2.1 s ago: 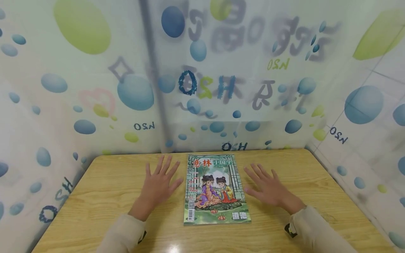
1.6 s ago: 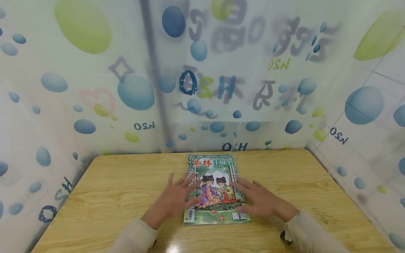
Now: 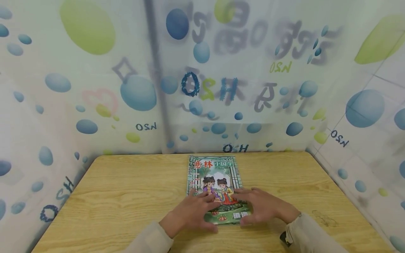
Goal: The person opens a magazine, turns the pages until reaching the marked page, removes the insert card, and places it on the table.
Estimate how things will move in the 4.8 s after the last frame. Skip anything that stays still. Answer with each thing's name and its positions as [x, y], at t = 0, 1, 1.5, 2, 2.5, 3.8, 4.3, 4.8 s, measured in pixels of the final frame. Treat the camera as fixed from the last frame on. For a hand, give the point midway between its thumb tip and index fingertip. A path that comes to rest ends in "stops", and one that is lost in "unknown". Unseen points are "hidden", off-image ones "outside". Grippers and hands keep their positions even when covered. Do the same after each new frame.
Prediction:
illustrated magazine: [216, 189] [217, 189] [215, 189] [212, 189] [209, 187] [204, 187] [198, 186] [197, 187]
left hand: [217, 216] [215, 202] [198, 192] [193, 187] [193, 191] [190, 199] [189, 203] [189, 204]
right hand: [232, 208] [241, 178] [236, 197] [234, 209] [234, 208] unknown

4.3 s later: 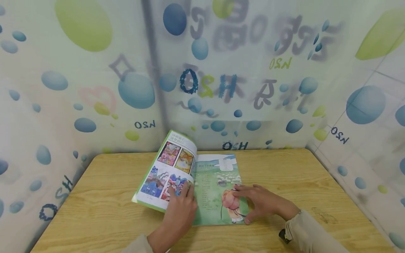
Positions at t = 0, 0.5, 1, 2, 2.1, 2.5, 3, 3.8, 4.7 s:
left hand: [189, 201] [189, 202] [189, 203] [199, 210] [199, 211] [196, 212] [194, 209] [197, 194] [196, 192]

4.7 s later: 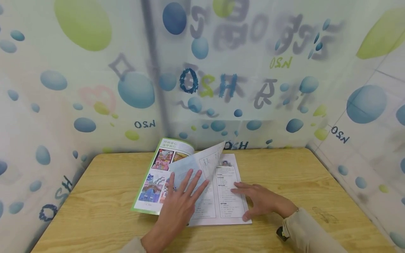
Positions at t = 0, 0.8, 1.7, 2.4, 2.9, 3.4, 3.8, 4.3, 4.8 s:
left hand: [196, 192] [195, 205] [190, 206] [189, 207] [192, 207] [199, 214] [197, 216] [194, 212] [195, 201]
right hand: [233, 204] [233, 205] [234, 206] [236, 207] [235, 206] [233, 203] [232, 200] [236, 189] [238, 189]

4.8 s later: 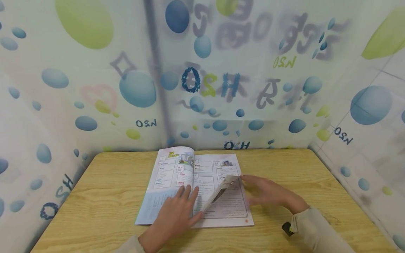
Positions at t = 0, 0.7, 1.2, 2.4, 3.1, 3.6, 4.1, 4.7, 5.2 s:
left hand: [196, 201] [201, 195] [201, 202] [194, 206] [190, 207] [190, 206] [191, 207] [198, 214] [196, 213]
right hand: [239, 190] [236, 208] stops

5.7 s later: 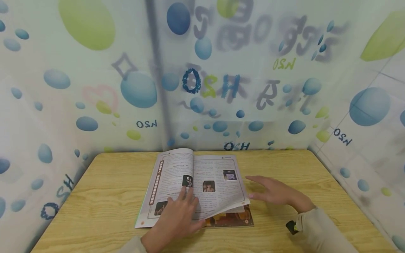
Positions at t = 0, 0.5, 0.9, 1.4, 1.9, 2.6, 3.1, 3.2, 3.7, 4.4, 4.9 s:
left hand: [196, 211] [198, 206] [198, 198] [203, 200] [199, 207] [194, 204] [191, 209] [191, 209] [193, 206] [190, 206] [196, 208]
right hand: [244, 186] [241, 193] [241, 189] [234, 197] [231, 206] [233, 209] unknown

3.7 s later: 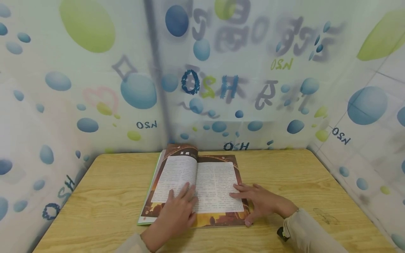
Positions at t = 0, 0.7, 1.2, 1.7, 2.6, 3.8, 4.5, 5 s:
left hand: [192, 206] [190, 205] [196, 207] [197, 213] [195, 209] [202, 197] [194, 205] [193, 205]

